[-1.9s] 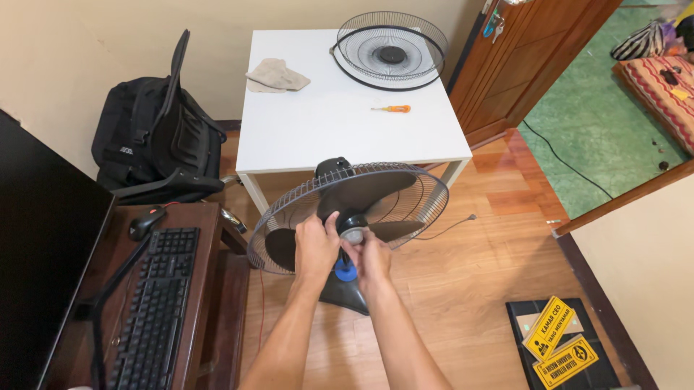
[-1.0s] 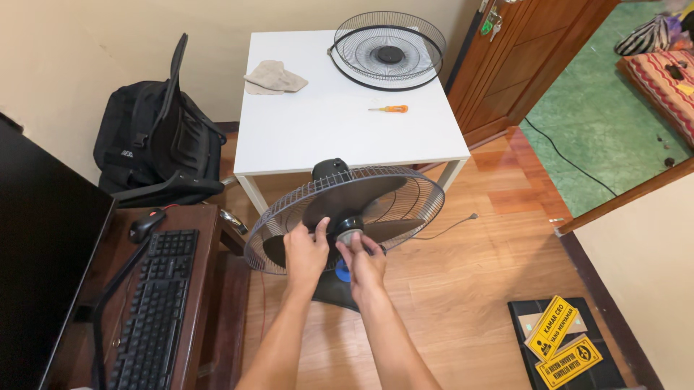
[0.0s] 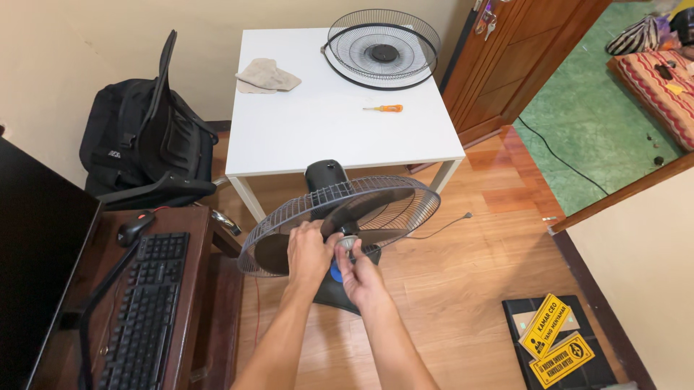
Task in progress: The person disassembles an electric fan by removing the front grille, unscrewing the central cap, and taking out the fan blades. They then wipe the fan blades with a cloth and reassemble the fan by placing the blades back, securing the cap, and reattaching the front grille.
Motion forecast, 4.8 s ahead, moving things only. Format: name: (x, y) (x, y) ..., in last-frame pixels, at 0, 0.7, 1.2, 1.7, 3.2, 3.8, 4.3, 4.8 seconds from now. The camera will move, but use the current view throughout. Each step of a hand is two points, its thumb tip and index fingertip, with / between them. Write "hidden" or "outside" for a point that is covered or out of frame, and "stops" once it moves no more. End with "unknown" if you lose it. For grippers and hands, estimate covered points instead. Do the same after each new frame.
black three-blade fan propeller: (345, 230) (346, 229) (347, 231) (346, 231) (347, 235) (357, 257) (411, 169) (417, 86)
small grey blade cap: (348, 243) (348, 243) (348, 245) (347, 246) hidden hidden (452, 162) hidden
black pedestal fan with rear grille: (337, 210) (336, 209) (337, 211) (338, 211) (316, 217) stops
left hand: (339, 235)/(328, 226) (340, 233)/(328, 228) (340, 236)/(328, 229) (341, 237)/(327, 227) (348, 247)/(338, 231) (353, 266)/(337, 248) (388, 178)/(381, 155) (381, 103)/(375, 85)
right hand: (360, 240)/(346, 241) (353, 243)/(361, 244) (357, 244)/(343, 241) (360, 234)/(342, 239) (358, 245)/(365, 226) (362, 263)/(373, 246) (422, 173)/(434, 162) (426, 85)/(437, 93)

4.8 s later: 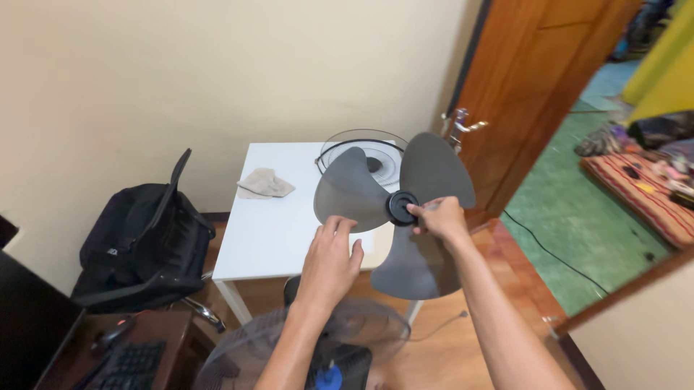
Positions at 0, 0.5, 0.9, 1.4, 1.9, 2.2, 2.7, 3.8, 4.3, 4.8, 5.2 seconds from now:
black three-blade fan propeller: (401, 208) (372, 193) (365, 185) (374, 180) (386, 170) stops
black pedestal fan with rear grille: (309, 341) (309, 341) (309, 341) (309, 341) (309, 341) (309, 341) (309, 377) (299, 389) outside outside (316, 378)
orange-handled screwdriver: (376, 222) (376, 222) (376, 222) (376, 222) (376, 222) (376, 222) (376, 222) (376, 222) (376, 222) (380, 243) (370, 260)
left hand: (358, 244)/(353, 225) (385, 222)/(377, 214) (376, 214)/(369, 209) (372, 213)/(365, 212) (376, 212)/(368, 209) (367, 257)/(360, 249) (283, 336)/(283, 346) (318, 354)/(295, 347) (309, 383)/(298, 366) (331, 358)/(307, 341) (335, 339)/(329, 331)
right hand: (409, 207)/(421, 213) (376, 190)/(380, 196) (367, 184)/(367, 188) (368, 184)/(372, 195) (359, 192)/(355, 197) (346, 227)/(340, 234) (343, 333)/(339, 331) (319, 331)/(305, 310) (340, 300)/(334, 295) (384, 263)/(384, 260) (377, 269)/(375, 258)

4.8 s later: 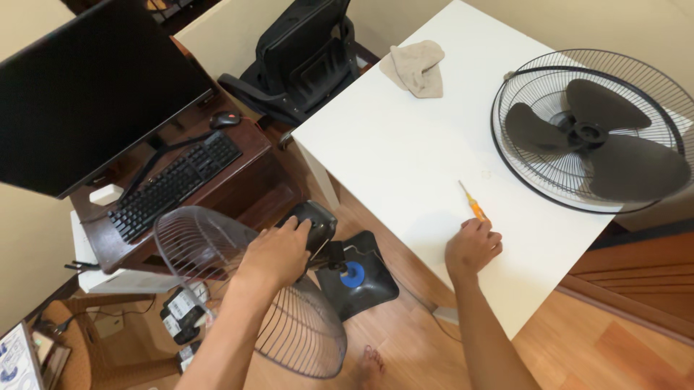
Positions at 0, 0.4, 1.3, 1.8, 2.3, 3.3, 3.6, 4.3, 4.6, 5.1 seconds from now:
black pedestal fan with rear grille: (284, 260) (298, 249) (286, 240) (275, 248) stops
orange-handled screwdriver: (475, 206) (451, 212) (250, 312) outside (340, 380) (466, 241) (480, 189) stops
beige cloth: (415, 68) (415, 68) (415, 68) (415, 68) (415, 68) (415, 68) (415, 68) (427, 68) (428, 114) (303, 218)
left hand: (306, 252)/(304, 221) (309, 242)/(313, 232) (227, 245)/(213, 220) (264, 313)/(270, 309) (306, 333)/(310, 330) (400, 304)/(398, 282) (409, 262)/(401, 241) (401, 199)/(393, 186) (395, 188)/(389, 181) (252, 244)/(205, 238)
right hand: (465, 227)/(470, 225) (455, 227)/(464, 214) (289, 292)/(314, 278) (289, 375)/(298, 378) (351, 352)/(366, 342) (472, 250)/(482, 238) (439, 214)/(439, 205) (422, 118)/(429, 95) (405, 141)/(416, 132) (292, 264)/(276, 245)

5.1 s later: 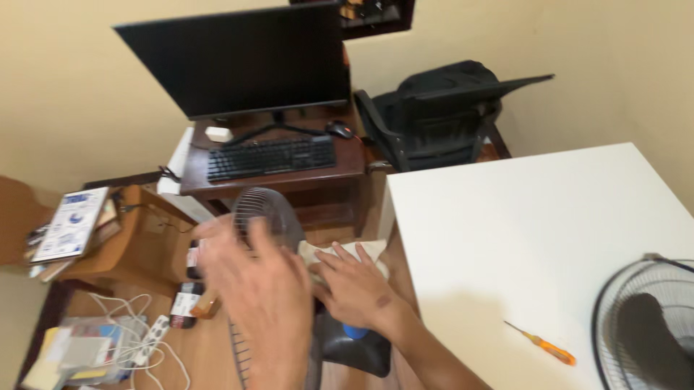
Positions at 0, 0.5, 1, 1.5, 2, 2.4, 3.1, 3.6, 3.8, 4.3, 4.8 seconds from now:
black pedestal fan with rear grille: (282, 292) (305, 291) (304, 287) (299, 279) (304, 265) (304, 268) (317, 265) (324, 261) (317, 258) (351, 263) (374, 255)
beige cloth: (345, 258) (299, 223) (276, 250) (311, 304) (342, 325) (359, 328) (352, 338) (271, 321) (295, 276) (320, 207) (337, 261)
left hand: (291, 252)/(260, 227) (261, 246)/(260, 236) (267, 222)/(283, 214) (311, 261)/(309, 230) (299, 278)/(311, 252) (295, 313)/(304, 271) (329, 341)/(340, 293) (296, 243)/(306, 232) (295, 174)/(293, 144) (328, 175)/(342, 167) (332, 171)/(340, 167)
right hand: (310, 284)/(308, 259) (297, 230)/(282, 224) (295, 286)/(289, 258) (329, 322)/(327, 304) (346, 331)/(347, 317) (382, 314)/(383, 311) (354, 345)/(363, 322) (300, 331)/(305, 332) (321, 287)/(326, 287) (327, 217)/(336, 199) (347, 272)/(362, 263)

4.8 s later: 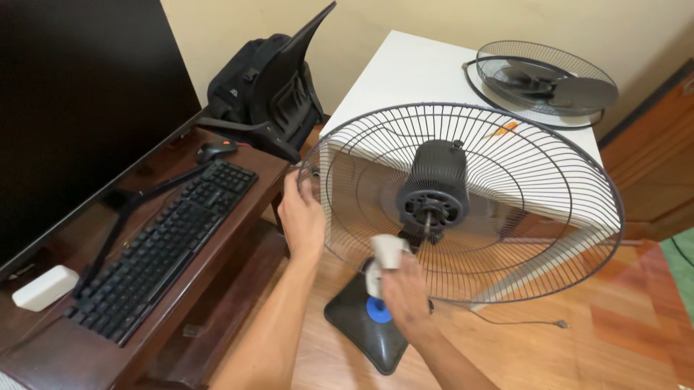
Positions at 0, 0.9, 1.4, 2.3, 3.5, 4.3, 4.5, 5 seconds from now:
black pedestal fan with rear grille: (432, 202) (440, 221) (442, 237) (601, 46) stops
beige cloth: (386, 260) (471, 223) (479, 210) (430, 260) (539, 301) (630, 177) (630, 193) (568, 144)
left hand: (306, 184)/(306, 177) (457, 161)/(470, 114) (443, 155)/(468, 142) (330, 246)/(294, 238) (514, 340)/(505, 322) (610, 193)/(570, 177) (614, 178)/(577, 174) (527, 147)/(521, 149)
right hand: (385, 274)/(387, 253) (438, 231)/(432, 204) (493, 215)/(492, 190) (427, 277)/(437, 251) (581, 309)/(576, 290) outside/(680, 158) (646, 159)/(630, 151) (588, 115)/(574, 122)

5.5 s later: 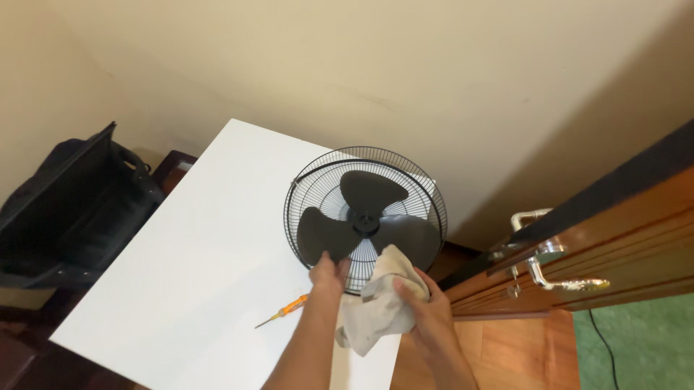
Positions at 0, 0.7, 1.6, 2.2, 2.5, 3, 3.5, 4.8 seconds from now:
black three-blade fan propeller: (365, 223) (329, 307) (354, 388) outside outside outside outside outside
beige cloth: (380, 303) (302, 307) (302, 334) (356, 345) (344, 335) (372, 293) (382, 322) (410, 362)
left hand: (325, 250)/(331, 252) (266, 346)/(265, 331) outside outside/(322, 351) outside/(330, 345) outside/(333, 338) (366, 389)/(319, 373) outside/(309, 369)
right hand: (402, 282)/(408, 273) (304, 330)/(313, 280) (292, 376)/(286, 342) (367, 385)/(354, 358) (361, 366)/(349, 339) (381, 327)/(380, 294) (396, 356)/(384, 331) (398, 349)/(410, 360)

